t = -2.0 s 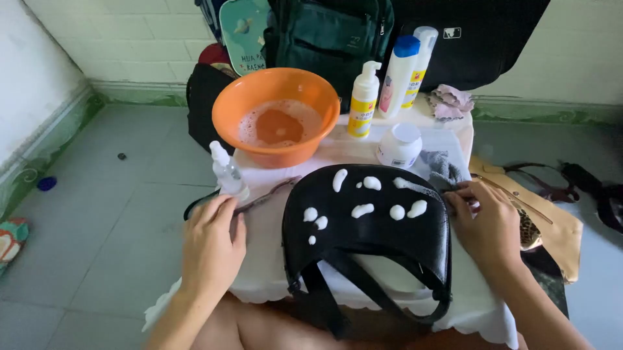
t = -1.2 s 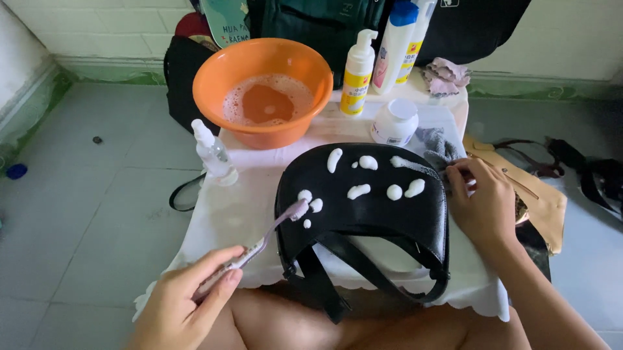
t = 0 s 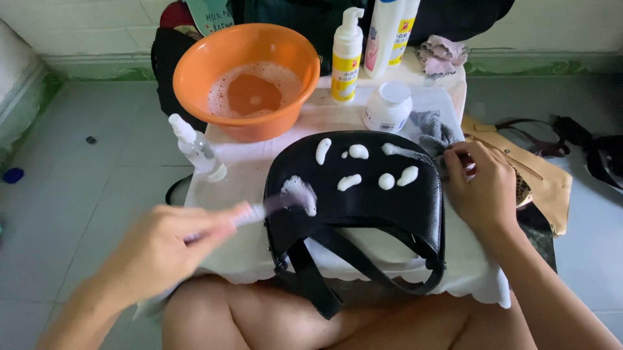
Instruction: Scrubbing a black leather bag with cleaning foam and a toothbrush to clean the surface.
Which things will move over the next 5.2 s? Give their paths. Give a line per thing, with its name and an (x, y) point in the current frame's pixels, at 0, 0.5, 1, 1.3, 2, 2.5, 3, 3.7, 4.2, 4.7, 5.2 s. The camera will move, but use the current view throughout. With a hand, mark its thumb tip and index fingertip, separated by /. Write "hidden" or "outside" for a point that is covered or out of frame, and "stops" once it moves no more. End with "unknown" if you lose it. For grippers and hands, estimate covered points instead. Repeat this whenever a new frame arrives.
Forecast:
purple and white toothbrush: (249, 214) (257, 208) (266, 171) (283, 195) (304, 201) (315, 185) (328, 159) (349, 157) (358, 170) (371, 190) (356, 214)
left hand: (226, 234)/(249, 208) (231, 224)/(251, 208) (245, 186)/(265, 164) (263, 209)/(284, 195) (277, 210)/(298, 200) (289, 193)/(312, 183) (307, 169)/(326, 158) (327, 166)/(344, 154) (341, 181)/(358, 169) (344, 196)/(368, 187) (327, 256)/(352, 213)

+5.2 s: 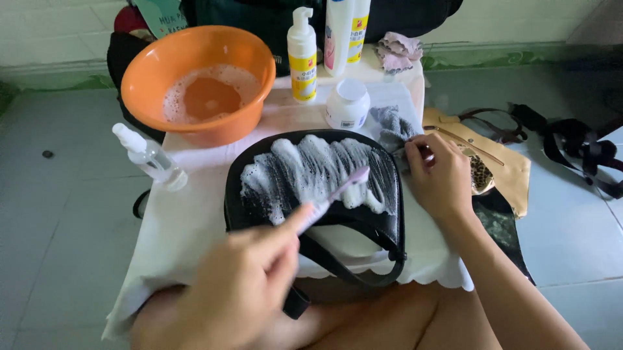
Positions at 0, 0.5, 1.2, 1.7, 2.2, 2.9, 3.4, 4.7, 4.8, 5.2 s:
purple and white toothbrush: (316, 212) (313, 231) (292, 225) (245, 232) (212, 272) (186, 284) (182, 243) (208, 183) (229, 191) (257, 189)
left hand: (290, 257)/(312, 212) (304, 283)/(305, 235) (285, 272)/(284, 227) (234, 277)/(239, 240) (181, 318)/(200, 281) (151, 319)/(170, 289) (153, 270)/(168, 247) (188, 207)/(199, 184) (206, 213)/(222, 192) (236, 215)/(255, 189)

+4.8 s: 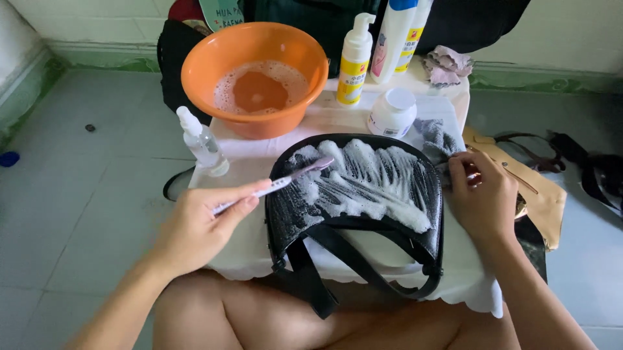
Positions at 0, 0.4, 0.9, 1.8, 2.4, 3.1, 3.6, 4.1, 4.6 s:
purple and white toothbrush: (274, 186) (304, 188) (332, 166) (364, 176) (371, 241) (360, 242) (374, 263) (363, 250) (312, 253)
left hand: (251, 205)/(267, 186) (282, 210)/(302, 187) (308, 184)/(330, 164) (336, 195)/(360, 177) (342, 279)/(365, 241) (329, 281)/(351, 245) (345, 301)/(367, 269) (307, 267)/(307, 230) (292, 302)/(298, 265)

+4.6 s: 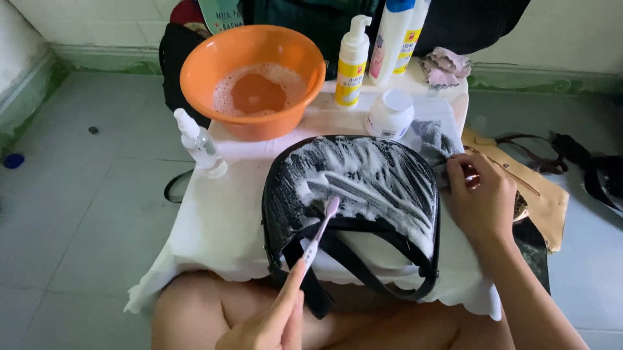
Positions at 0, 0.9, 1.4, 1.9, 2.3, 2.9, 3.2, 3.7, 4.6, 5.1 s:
purple and white toothbrush: (309, 255) (248, 283) (244, 207) (240, 248) (226, 221) (239, 189) (255, 195) (270, 187) (312, 177) (334, 200)
left hand: (288, 304)/(293, 266) (226, 292)/(219, 323) (223, 244)/(235, 213) (204, 284)/(230, 255) (191, 252)/(212, 224) (210, 216)/(226, 190) (225, 218)/(245, 197) (243, 203)/(262, 184) (287, 186)/(306, 172) (315, 239)/(327, 204)
right hand: (454, 166)/(452, 164) (453, 163)/(453, 160) (452, 168)/(451, 161) (452, 164)/(451, 160) (453, 164)/(452, 161) (452, 165)/(452, 163) (453, 165)/(452, 163) (454, 164)/(453, 162) (457, 167)/(456, 164) (488, 168)/(488, 166)

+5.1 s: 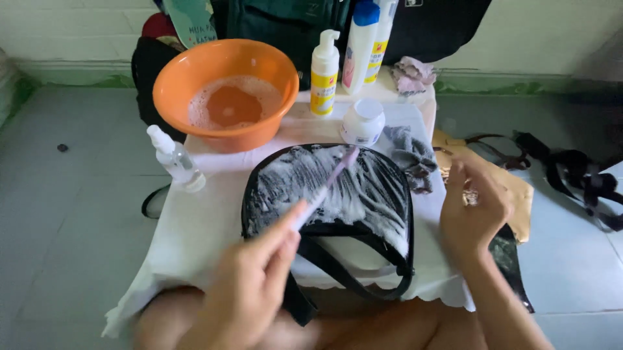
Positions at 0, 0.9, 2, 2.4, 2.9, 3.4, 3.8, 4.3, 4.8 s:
purple and white toothbrush: (311, 207) (344, 201) (332, 248) (304, 239) (305, 239) (367, 270) (406, 261) (351, 261) (335, 260)
left hand: (293, 246)/(303, 211) (338, 250)/(334, 206) (307, 288)/(315, 249) (289, 288)/(296, 253) (303, 289)/(301, 251) (367, 311)/(347, 290) (201, 261)/(196, 243) (210, 225)/(213, 214) (215, 225)/(215, 215)
right hand: (457, 167)/(457, 166) (434, 192)/(430, 189) (432, 192)/(430, 191) (433, 193)/(430, 191) (471, 195)/(473, 182) (363, 310)/(358, 303) (423, 296)/(421, 277) (381, 289)/(381, 271) (351, 303)/(350, 289)

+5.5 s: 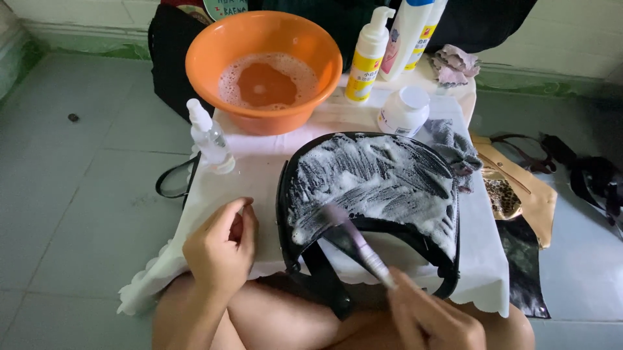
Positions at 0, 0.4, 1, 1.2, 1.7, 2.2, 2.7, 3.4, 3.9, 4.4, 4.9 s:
purple and white toothbrush: (372, 259) (366, 258) (336, 236) (342, 209) (339, 186) (394, 185) (416, 192) (388, 228) (396, 253) (382, 225) (358, 220)
right hand: (391, 308)/(392, 298) (455, 301)/(456, 291) (372, 274)/(368, 253) (365, 247)/(362, 226) (363, 224)/(364, 207) (396, 229)/(393, 213) (421, 240)/(416, 224) (411, 275)/(401, 245) (434, 281)/(427, 267) (418, 269)/(408, 260) (386, 258)/(364, 234)

